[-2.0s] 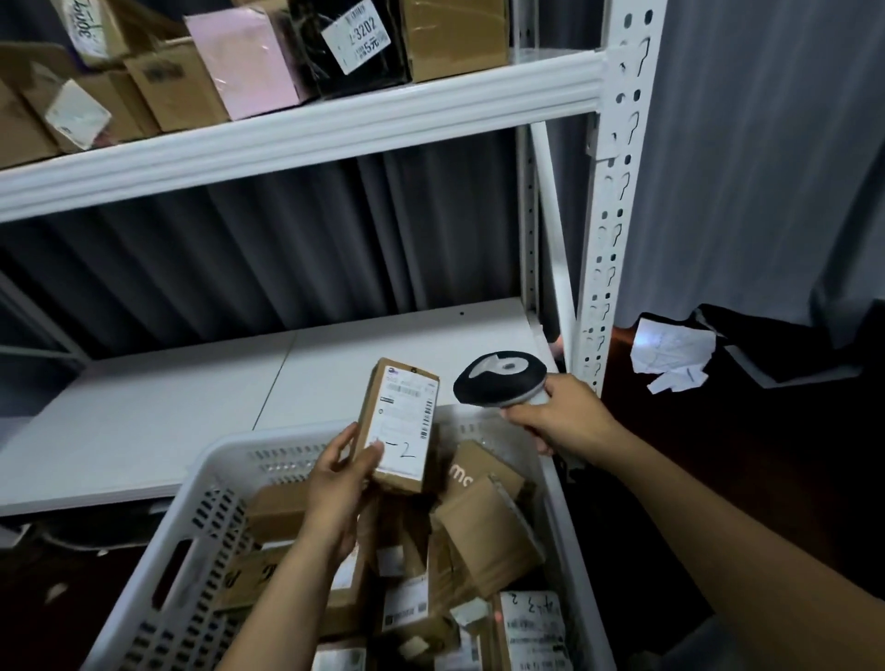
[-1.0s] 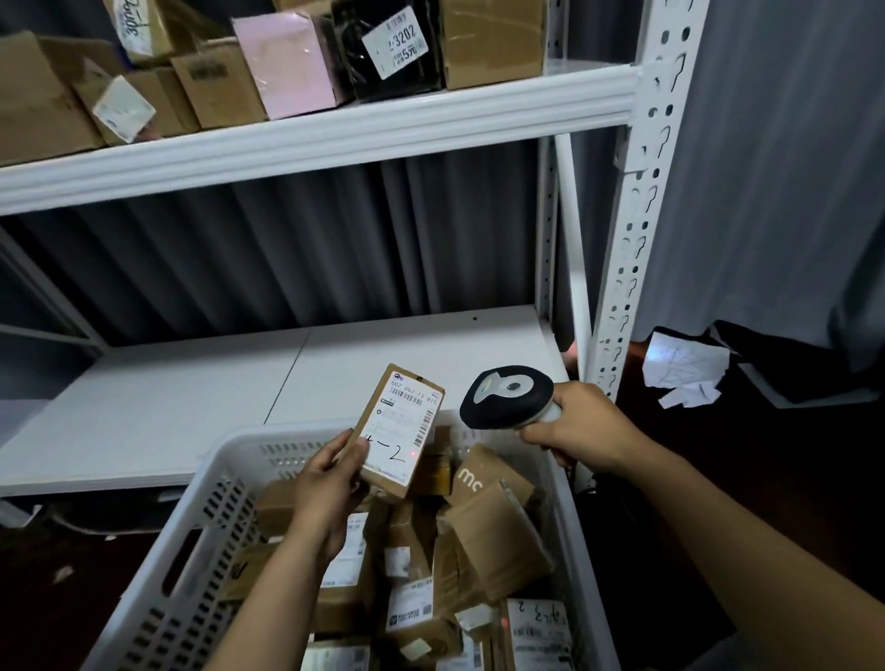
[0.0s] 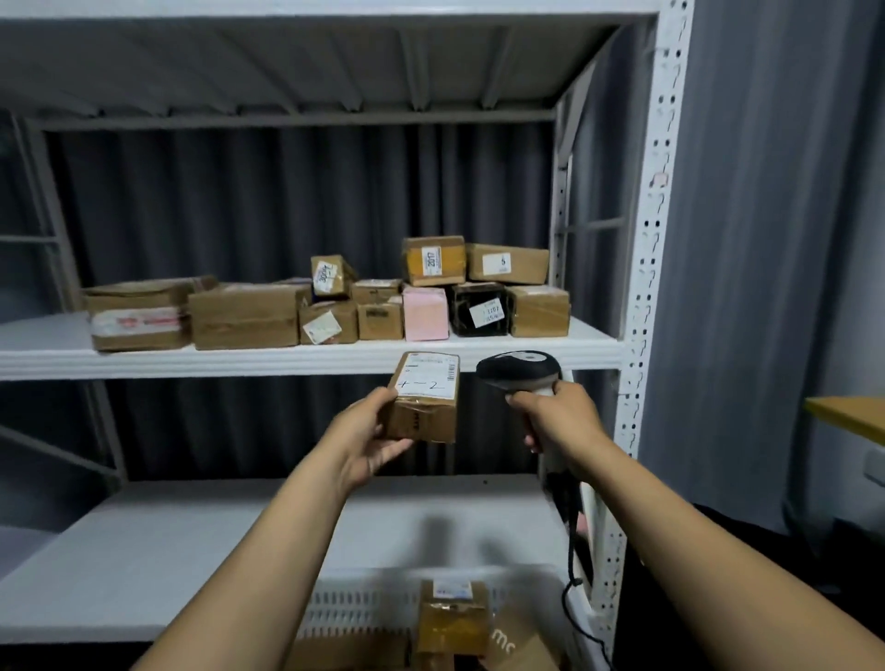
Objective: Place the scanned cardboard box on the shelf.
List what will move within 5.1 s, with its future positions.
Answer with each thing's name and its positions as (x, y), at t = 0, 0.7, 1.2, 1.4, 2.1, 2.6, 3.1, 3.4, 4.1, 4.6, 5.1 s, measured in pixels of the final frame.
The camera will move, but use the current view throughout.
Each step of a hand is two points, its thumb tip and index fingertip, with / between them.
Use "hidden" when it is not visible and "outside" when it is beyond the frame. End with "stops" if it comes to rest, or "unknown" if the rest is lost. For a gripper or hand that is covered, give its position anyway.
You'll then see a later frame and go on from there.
black and grey barcode scanner: (521, 375) (608, 279) (661, 283) (674, 290) (666, 307) (666, 314) (670, 311) (662, 311) (645, 331) (597, 498) (596, 570)
small narrow cardboard box with white label: (423, 396) (520, 281) (586, 299) (599, 304) (593, 324) (593, 328) (591, 326) (590, 321) stops
cardboard box with 3018 sticker: (531, 659) (531, 659) (531, 659) (531, 659) (531, 659) (531, 659) (531, 659) (531, 659) (531, 659) (531, 659) outside
left hand: (400, 391)/(403, 396) (506, 258)/(507, 261) (572, 283)/(570, 284) (587, 292)/(578, 291) (582, 298)/(579, 309) (590, 341)/(597, 306) (604, 334)/(597, 300) (608, 326)/(592, 296) (576, 335)/(575, 315) (526, 528)/(521, 495) outside/(529, 614)
right hand: (510, 400)/(521, 406) (600, 300)/(603, 306) (652, 302)/(655, 308) (663, 309)/(667, 314) (657, 326)/(660, 329) (659, 332)/(662, 338) (662, 328)/(668, 334) (656, 328)/(661, 334) (641, 351)/(644, 356) (595, 525)/(605, 529) (603, 596)/(612, 602)

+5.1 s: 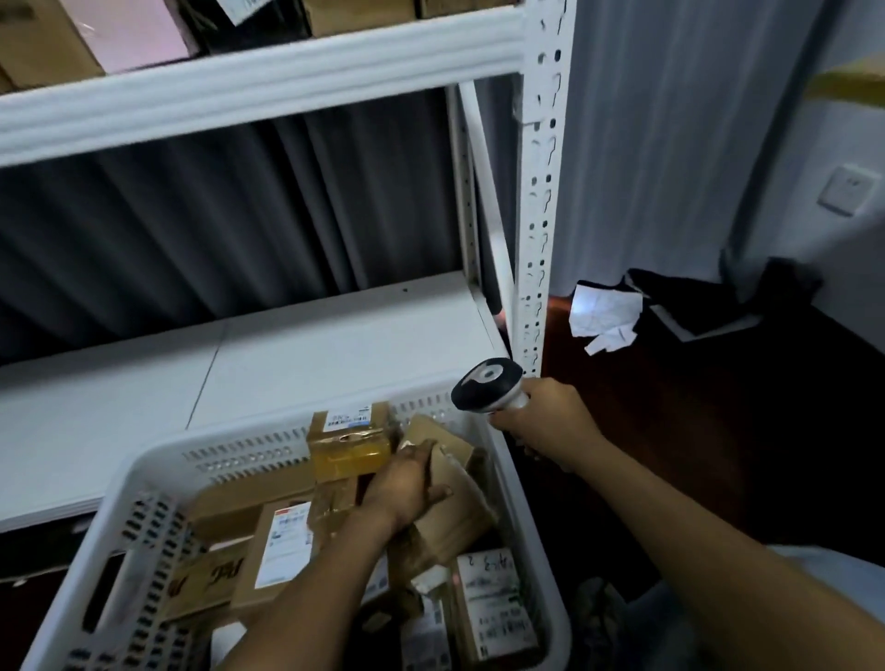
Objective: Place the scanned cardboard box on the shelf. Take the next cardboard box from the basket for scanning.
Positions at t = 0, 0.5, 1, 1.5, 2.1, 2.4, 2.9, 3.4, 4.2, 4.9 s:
black and grey barcode scanner: (489, 387) (482, 392) (488, 381) (445, 378) (420, 402) (422, 396) (409, 376) (413, 240) outside outside
cardboard box with 3018 sticker: (449, 505) (465, 514) (422, 465) (387, 454) (295, 438) (296, 438) (300, 429) (227, 271) outside outside
left hand: (450, 488)/(429, 434) (470, 509)/(441, 465) (405, 474)/(367, 428) (367, 452)/(341, 428) (290, 463)/(244, 437) (294, 467)/(243, 439) (291, 434)/(256, 423) (174, 277)/(163, 270) outside outside
right hand: (496, 417)/(509, 419) (493, 417)/(501, 420) (478, 408)/(485, 414) (436, 410)/(445, 407) (430, 432)/(439, 430) (427, 426)/(443, 435) (414, 414)/(425, 426) (395, 292)/(409, 300) outside outside

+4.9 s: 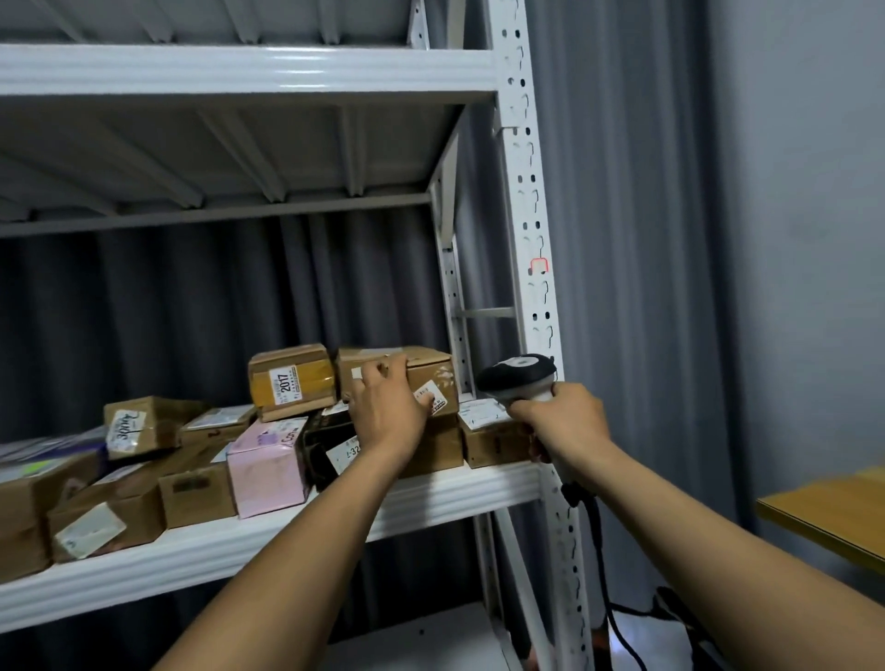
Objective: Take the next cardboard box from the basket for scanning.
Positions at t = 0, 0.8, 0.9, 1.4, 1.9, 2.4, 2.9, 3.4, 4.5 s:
black and grey barcode scanner: (519, 379) (485, 480) (491, 542) outside outside outside outside outside outside
left hand: (428, 388)/(399, 353) (397, 497)/(381, 446) (396, 564)/(379, 505) outside outside outside outside outside outside
right hand: (510, 406)/(521, 414) (485, 519)/(495, 521) (494, 591)/(505, 600) outside outside outside outside outside outside

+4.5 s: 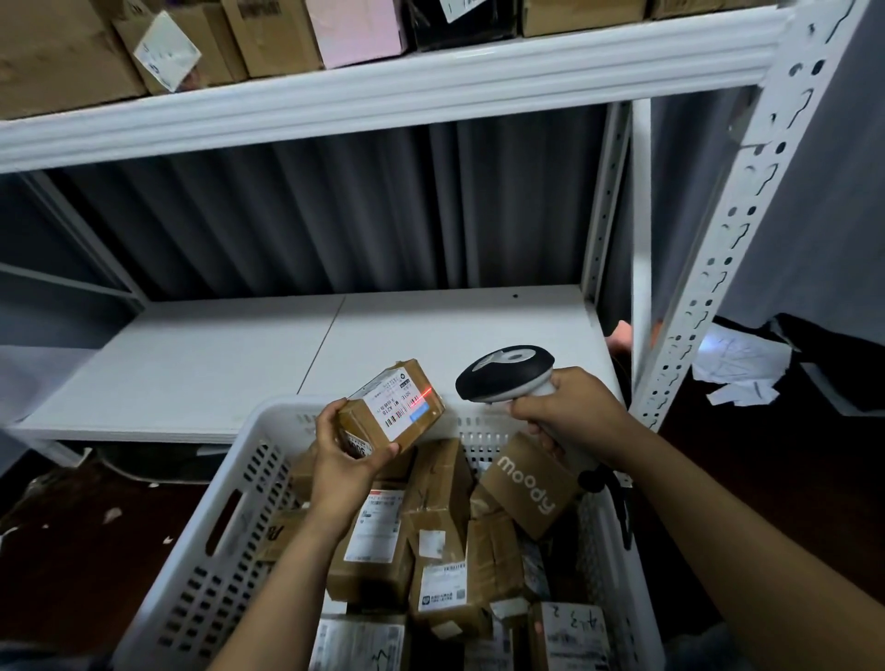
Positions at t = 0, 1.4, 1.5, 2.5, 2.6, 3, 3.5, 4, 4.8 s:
black and grey barcode scanner: (507, 376) outside outside outside outside outside (519, 301) (577, 408) (619, 414)
cardboard box with yellow tape: (390, 411) outside outside outside outside outside outside hidden hidden
left hand: (395, 449)/(352, 401) outside outside outside outside outside (391, 351)/(389, 300) (489, 479)/(486, 436) (574, 496)/(539, 435)
right hand: (513, 408)/(529, 421) outside outside outside outside outside (515, 341)/(537, 345) (576, 431)/(606, 438) (625, 433)/(640, 441)

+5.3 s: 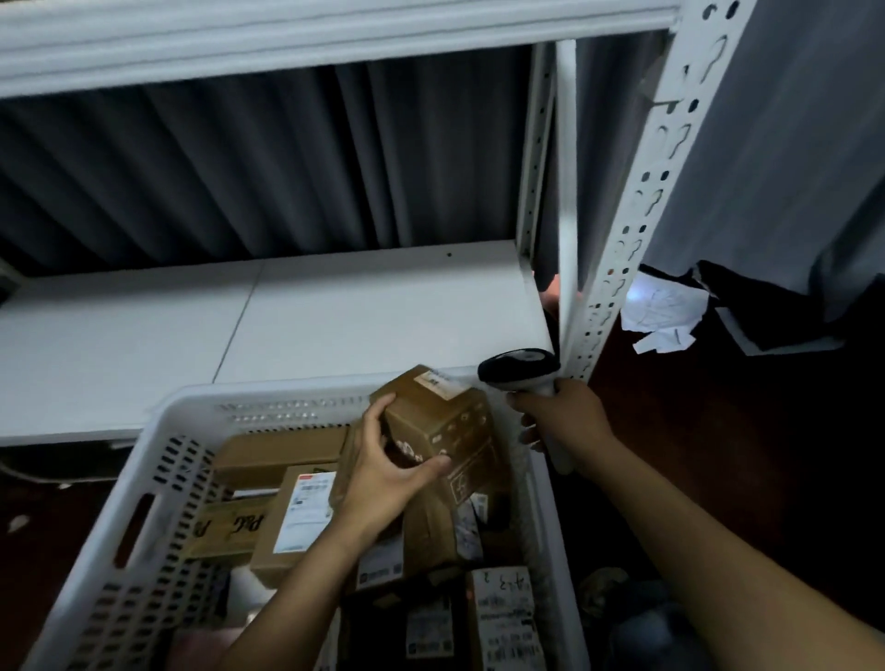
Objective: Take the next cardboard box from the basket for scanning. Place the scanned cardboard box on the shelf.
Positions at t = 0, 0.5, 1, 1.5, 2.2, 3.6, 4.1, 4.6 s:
black and grey barcode scanner: (521, 371) (500, 360) (457, 382) (455, 407) (458, 399) hidden hidden outside
cardboard box printed "moody": (436, 429) (427, 410) (408, 413) (340, 418) (342, 425) outside outside outside
left hand: (456, 459)/(401, 391) (412, 435)/(379, 391) (385, 438)/(377, 409) (315, 451)/(297, 405) (319, 455)/(301, 412) unknown
right hand: (508, 399)/(518, 408) (480, 383)/(485, 383) (450, 414)/(463, 398) (466, 436)/(477, 419) (467, 430)/(481, 417) outside outside outside

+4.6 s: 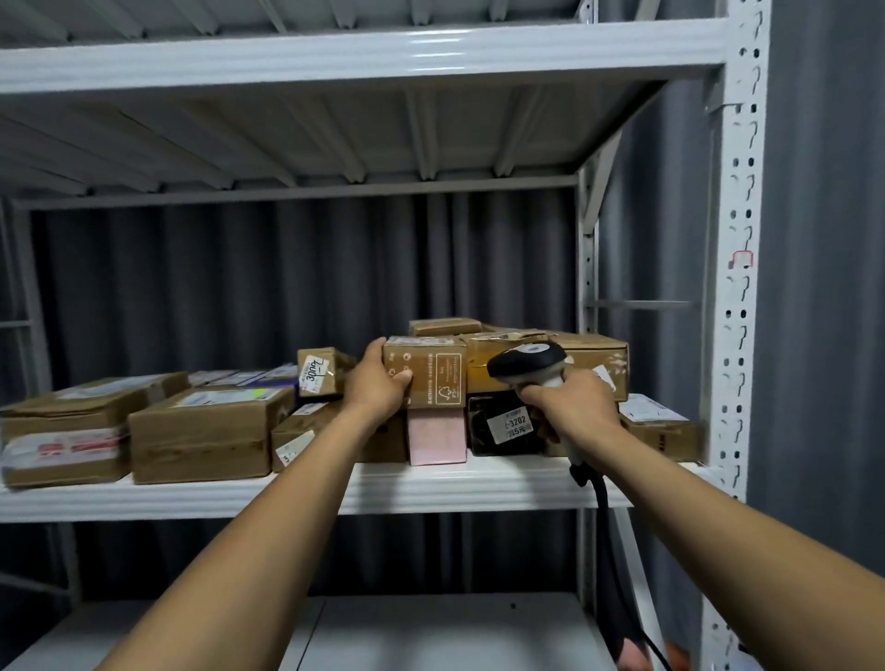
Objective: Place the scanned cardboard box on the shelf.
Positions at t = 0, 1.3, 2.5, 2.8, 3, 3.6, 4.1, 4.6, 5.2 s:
black and grey barcode scanner: (528, 367) outside outside outside outside outside outside outside outside
cardboard box printed "moody": (426, 371) (433, 396) hidden hidden hidden hidden hidden hidden hidden
left hand: (408, 368)/(382, 338) outside outside outside outside outside outside outside outside
right hand: (524, 389)/(534, 395) outside outside outside outside outside outside outside outside

